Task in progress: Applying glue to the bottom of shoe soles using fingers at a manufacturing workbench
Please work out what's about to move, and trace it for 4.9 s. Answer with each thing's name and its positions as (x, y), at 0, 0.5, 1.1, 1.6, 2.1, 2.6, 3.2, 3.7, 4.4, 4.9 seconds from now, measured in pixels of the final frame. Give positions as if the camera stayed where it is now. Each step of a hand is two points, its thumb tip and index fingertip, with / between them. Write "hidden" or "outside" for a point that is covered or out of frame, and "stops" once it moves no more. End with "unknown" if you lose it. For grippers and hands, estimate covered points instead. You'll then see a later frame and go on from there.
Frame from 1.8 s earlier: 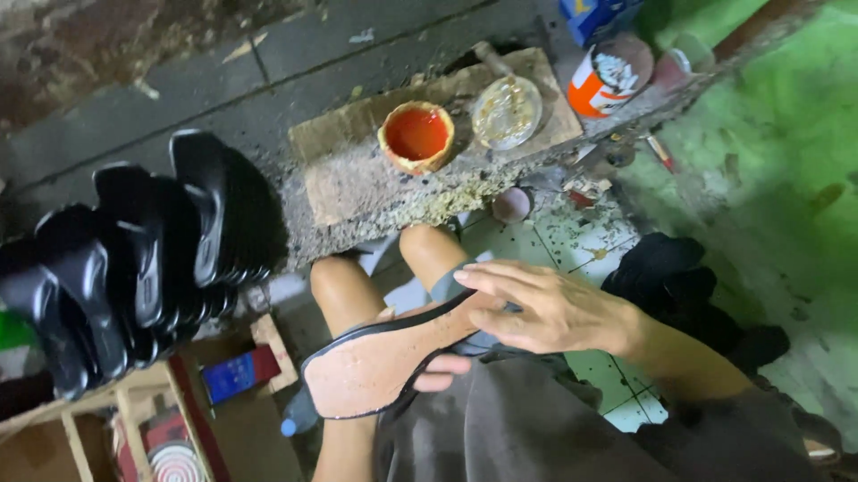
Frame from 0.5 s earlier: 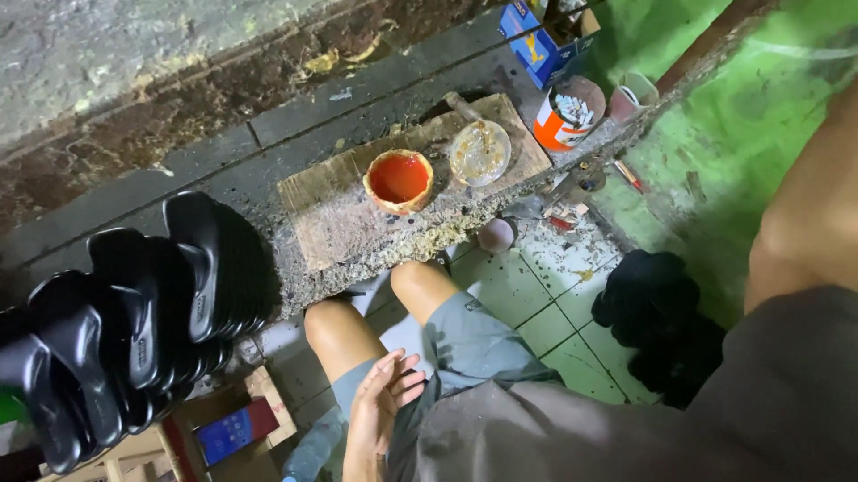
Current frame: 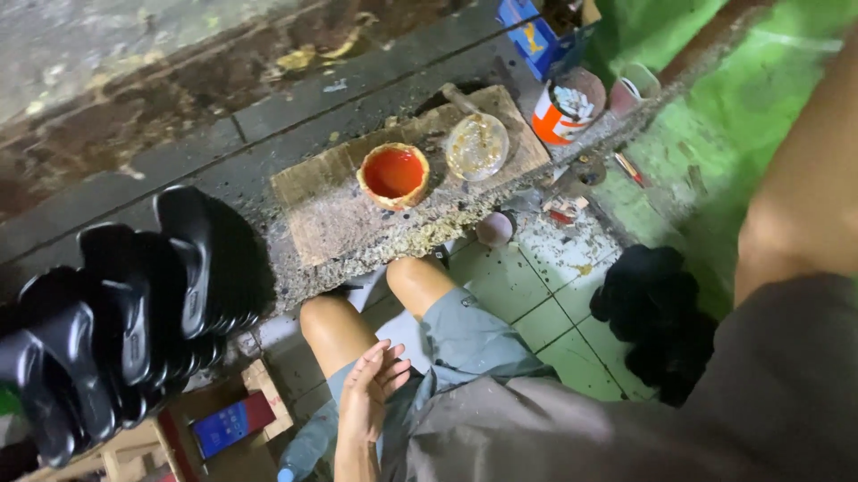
black sandal sole with tan underside: (192, 257) (192, 257) (186, 243) (245, 344) (358, 336) (380, 344) (369, 330) (377, 316) (375, 303) (309, 369)
left hand: (376, 355)/(388, 345) (276, 297)/(264, 285) (224, 276)/(199, 269) (236, 319)/(222, 265) (328, 346)/(347, 303) (356, 339)/(355, 294) (312, 309)/(350, 282) (337, 301)/(344, 270) (342, 288)/(347, 262) (277, 340)/(307, 306)

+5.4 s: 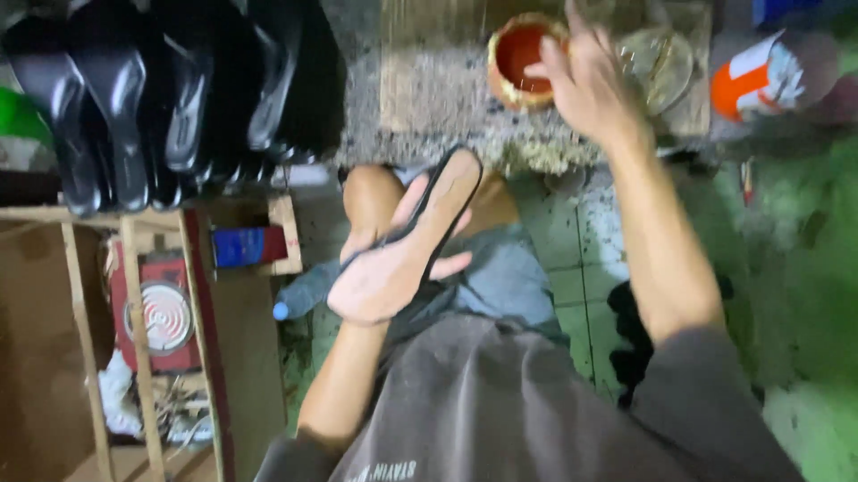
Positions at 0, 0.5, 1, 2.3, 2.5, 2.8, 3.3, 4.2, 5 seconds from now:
black sandal sole with tan underside: (409, 241) (417, 241) (421, 244) (416, 212) (423, 199) (431, 206) (434, 197) (427, 208) (695, 87)
left hand: (374, 222)/(426, 179) (391, 250)/(441, 183) (394, 241)/(438, 186) (400, 188)/(417, 156) (413, 186)/(439, 151) (419, 176)/(457, 145) (422, 165)/(470, 150) (422, 176)/(470, 164) (432, 216)/(438, 198)
right hand: (549, 42)/(524, 72) (446, 230)/(441, 173) (463, 235)/(436, 195) (485, 221)/(455, 199) (430, 268)/(416, 222) (446, 262)/(415, 217) (436, 297)/(400, 271) (434, 313)/(419, 277) (787, 172)/(656, 217)

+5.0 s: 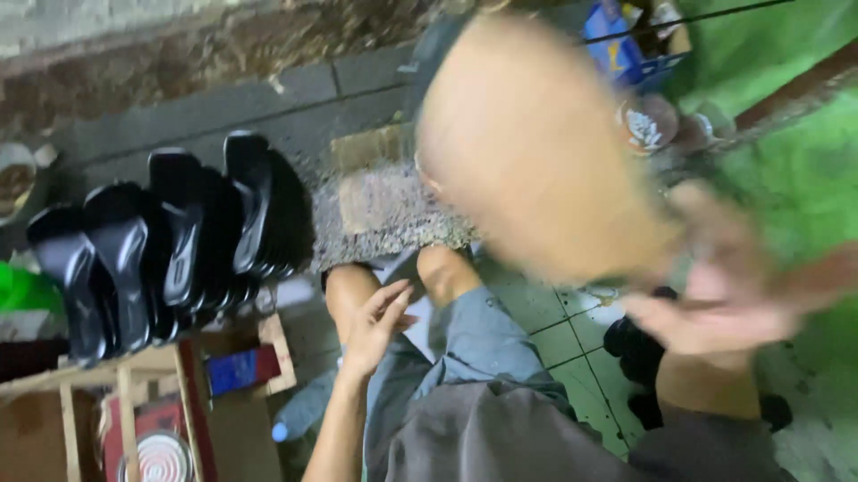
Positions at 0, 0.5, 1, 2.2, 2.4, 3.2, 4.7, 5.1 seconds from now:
black sandal sole with tan underside: (252, 201) (252, 201) (252, 201) (369, 300) (330, 321) (387, 314) (376, 313) (388, 294)
left hand: (402, 301)/(406, 286) (401, 307)/(402, 295) (364, 304)/(365, 328) (385, 289)/(368, 258) (332, 328)/(334, 280) (383, 359)/(383, 276) (363, 313)/(371, 274) (345, 276)/(382, 252)

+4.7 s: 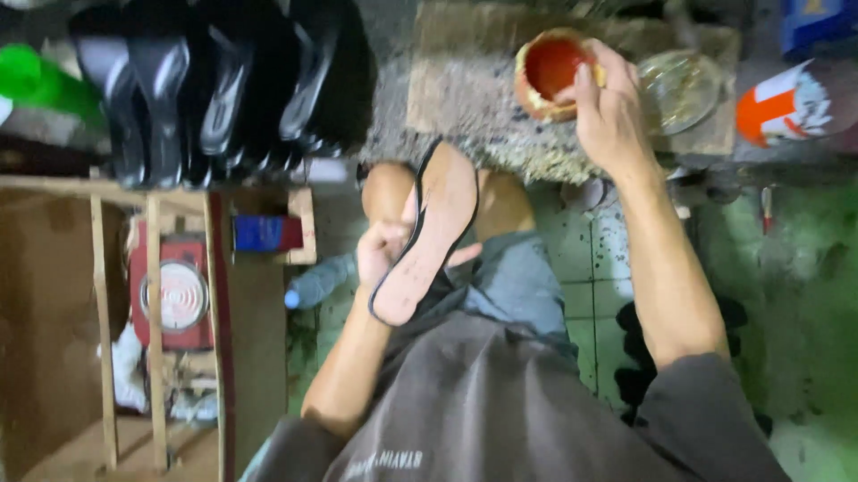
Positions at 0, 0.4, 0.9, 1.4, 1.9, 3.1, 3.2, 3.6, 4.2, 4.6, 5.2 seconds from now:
black sandal sole with tan underside: (429, 233) (444, 217) (449, 204) (448, 182) (400, 162) (442, 246) (441, 243) (449, 247) (448, 231) (431, 226) (447, 202)
left hand: (409, 226)/(430, 183) (400, 177)/(448, 161) (411, 161)/(455, 139) (430, 163)/(426, 125) (390, 174)/(355, 133) (426, 224)/(458, 164) (427, 230)/(457, 166) (430, 225)/(461, 164) (436, 196)/(458, 159) (409, 190)/(438, 167) (433, 169)/(468, 143)
right hand: (579, 68)/(557, 85) (451, 258)/(446, 208) (457, 264)/(436, 223) (447, 287)/(429, 244) (434, 282)/(468, 188) (459, 236)/(459, 183) (471, 239)/(464, 189) (474, 244)/(452, 199) (459, 273)/(437, 239) (554, 53)/(559, 46) (452, 267)/(439, 210)

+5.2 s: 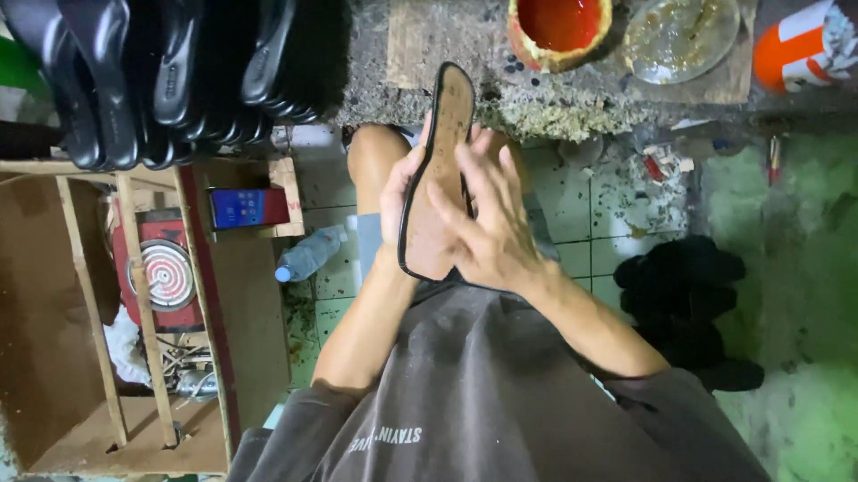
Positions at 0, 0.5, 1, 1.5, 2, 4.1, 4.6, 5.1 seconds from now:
black sandal sole with tan underside: (437, 177) (444, 182) (436, 172) (431, 185) (425, 215) hidden hidden hidden
left hand: (419, 143)/(457, 111) (434, 146)/(487, 128) (415, 133)/(478, 122) (406, 141)/(478, 135) (404, 185)/(437, 148) (428, 192)/(433, 180) (418, 196)/(423, 175) (397, 192)/(398, 179)
right hand: (441, 253)/(425, 191) (446, 263)/(414, 206) (455, 263)/(423, 214) (426, 295)/(409, 266) (465, 170)/(466, 127) unknown

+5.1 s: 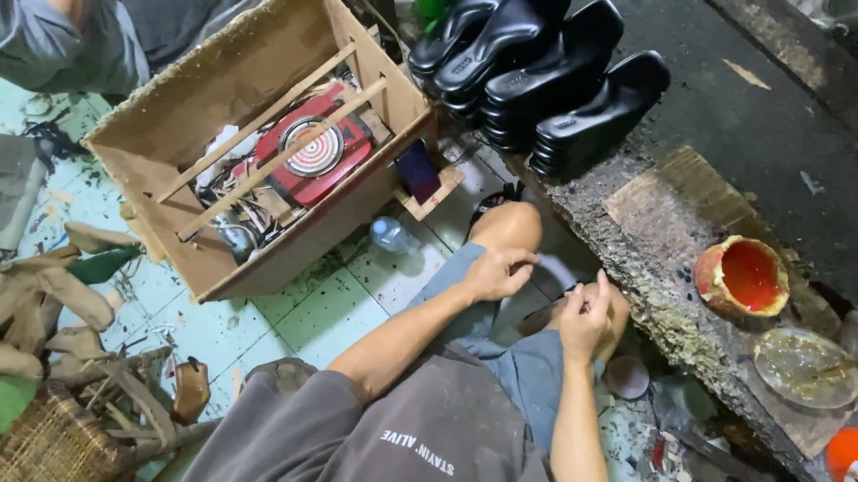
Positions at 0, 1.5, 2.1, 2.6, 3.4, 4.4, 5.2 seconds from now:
black sandal sole with tan underside: (606, 102) (606, 102) (606, 102) (606, 102) (606, 102) (606, 102) (571, 246)
left hand: (529, 268)/(539, 261) (525, 308)/(549, 276) (526, 304)/(547, 266) (528, 306)/(551, 267) (528, 306)/(549, 266) (581, 189)/(597, 174) (550, 213)/(597, 228)
right hand: (582, 285)/(601, 269) (593, 302)/(602, 290) (585, 287)/(593, 278) (585, 286)/(594, 277) (582, 285)/(592, 275) (623, 364)/(660, 364) (778, 271)/(725, 274)

